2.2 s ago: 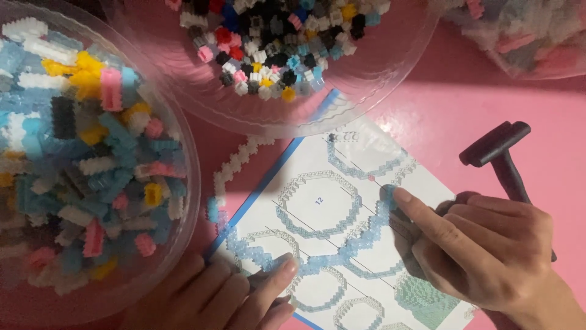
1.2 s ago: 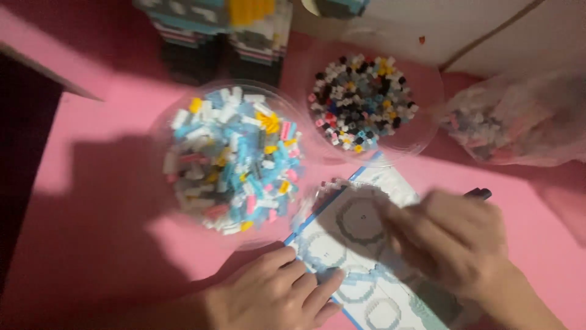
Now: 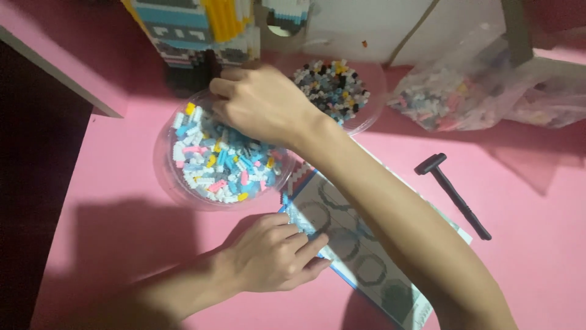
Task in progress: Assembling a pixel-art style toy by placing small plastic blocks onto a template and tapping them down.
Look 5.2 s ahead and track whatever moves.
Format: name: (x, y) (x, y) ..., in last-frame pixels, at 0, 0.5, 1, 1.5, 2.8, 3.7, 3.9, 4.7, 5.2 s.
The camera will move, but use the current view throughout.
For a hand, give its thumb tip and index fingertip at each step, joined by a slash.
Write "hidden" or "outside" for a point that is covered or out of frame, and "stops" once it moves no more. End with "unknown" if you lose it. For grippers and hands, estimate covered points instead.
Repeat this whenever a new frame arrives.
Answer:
blue and white block ring: (325, 202) (325, 202) (332, 202) (334, 192) (344, 181) (374, 170) (373, 168) stops
long white block: hidden (241, 116) (396, 189) (392, 194) (392, 201) (376, 199) (373, 199) (366, 200) (363, 201)
left hand: (332, 260)/(320, 238) (330, 258)/(322, 239) (364, 242)/(333, 237) (373, 237)/(350, 221) (337, 211)/(338, 213) (352, 219)/(341, 180) (352, 203)/(342, 171) (354, 189)/(351, 184) (353, 202)/(350, 189)
right hand: (214, 106)/(240, 113) (251, 110)/(264, 109) (400, 200)/(401, 183) (395, 200)/(400, 190) (396, 214)/(400, 203) (369, 217)/(385, 207) (381, 211)/(382, 191) (366, 216)/(371, 198) (372, 209)/(373, 202)

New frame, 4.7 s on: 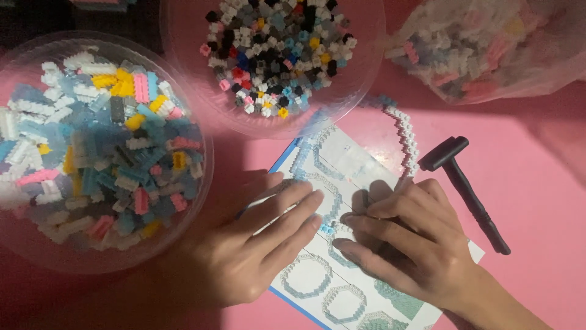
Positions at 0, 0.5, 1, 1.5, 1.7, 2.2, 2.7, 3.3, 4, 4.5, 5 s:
blue and white block ring: (353, 167) (350, 166) (350, 166) (350, 165) (349, 166) (349, 165) (350, 165) (375, 182) (372, 183) (369, 186) (367, 185)
long white block: (340, 224) (337, 223) (334, 223) (334, 222) (334, 223) (332, 224) (331, 224) (327, 228) (327, 230) stops
small black toy hammer: (467, 192) (467, 192) (467, 192) (467, 192) (467, 192) (467, 192) (467, 192) (483, 208) (491, 209) stops
left hand: (314, 234)/(312, 217) (318, 237)/(314, 215) (319, 234)/(310, 213) (318, 233)/(310, 212) (320, 233)/(320, 209) (318, 218)/(336, 216) (308, 224)/(318, 205) (316, 225)/(330, 205) (315, 221)/(322, 206) stops
right hand: (338, 249)/(347, 221) (348, 237)/(350, 224) (338, 237)/(346, 227) (336, 234)/(343, 229) (335, 235)/(345, 227) (332, 222)/(345, 226) (330, 230)/(345, 228) (320, 244)/(339, 234) (323, 253)/(329, 222) (332, 250)/(324, 221) (332, 249)/(321, 222)

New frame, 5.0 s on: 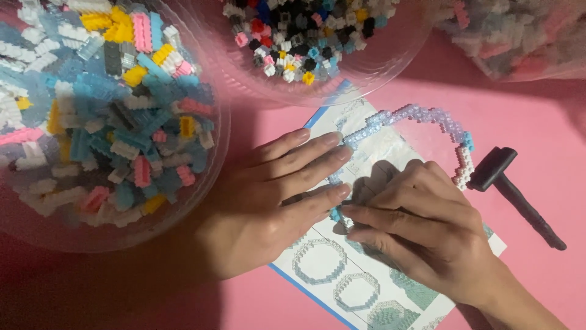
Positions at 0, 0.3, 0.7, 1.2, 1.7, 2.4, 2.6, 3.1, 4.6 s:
blue and white block ring: (400, 171) (399, 171) (400, 173) (400, 176) (379, 178) (333, 184) (329, 186) (310, 190) (307, 204)
long white block: (346, 219) (346, 219) hidden hidden hidden hidden (395, 204) (379, 179) (378, 182)
left hand: (337, 203)/(347, 187) (336, 203)/(348, 187) (340, 204)/(350, 188) (329, 204)/(347, 189) (335, 250)/(353, 215) (357, 285)/(334, 248) (350, 253)/(310, 258) (352, 245)/(314, 268) (342, 279)/(351, 205)
right hand: (357, 239)/(345, 208) (353, 239)/(346, 207) (344, 225)/(349, 211) (327, 248)/(346, 216) (352, 270)/(362, 260) (395, 197)/(410, 180) (406, 218)/(406, 187) (365, 244)/(398, 174) (418, 169)/(448, 152)

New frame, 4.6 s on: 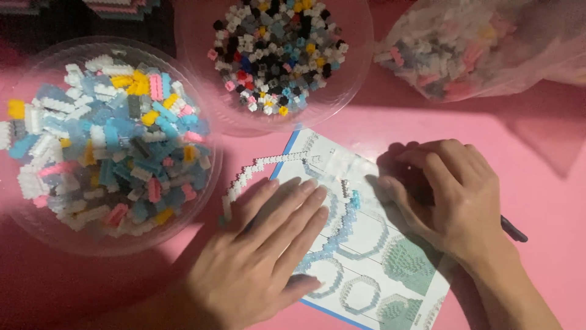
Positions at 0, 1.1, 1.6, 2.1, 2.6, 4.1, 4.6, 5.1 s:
blue and white block ring: (288, 213) (287, 227) (285, 237) (312, 254) (312, 238) (298, 236) stops
long white block: (346, 189) (346, 222) (346, 220) (371, 231) (369, 219) (356, 203) stops
left hand: (325, 278)/(324, 209) (291, 262)/(291, 266) (236, 259)/(262, 275) (293, 304)/(288, 306) (307, 290)/(284, 294) (302, 272)/(286, 176) (302, 272)/(280, 170) (308, 267)/(287, 171)
right hand: (380, 176)/(402, 160) (369, 187)/(402, 204) (369, 189)/(401, 201) (368, 192)/(405, 205) (367, 194)/(402, 200) (323, 70)/(333, 84) (328, 41)/(351, 49) (370, 208)/(368, 188)

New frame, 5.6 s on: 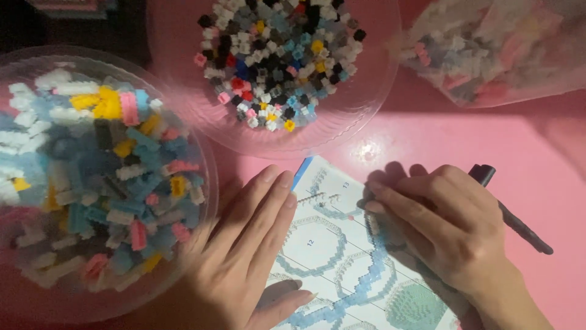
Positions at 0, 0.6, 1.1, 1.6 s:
blue and white block ring: (311, 258) (314, 278) (340, 295) (348, 300)
long white block: (374, 225) (373, 238) hidden hidden
tiny white block: (371, 203) (370, 195) (340, 234) (333, 243)
left hand: (320, 291)/(293, 199) (308, 315)/(289, 236) (309, 328)/(306, 249) (307, 283)/(312, 259)
right hand: (371, 207)/(375, 185) (375, 210)/(375, 192) (340, 247)/(346, 232) (334, 259)/(347, 240)

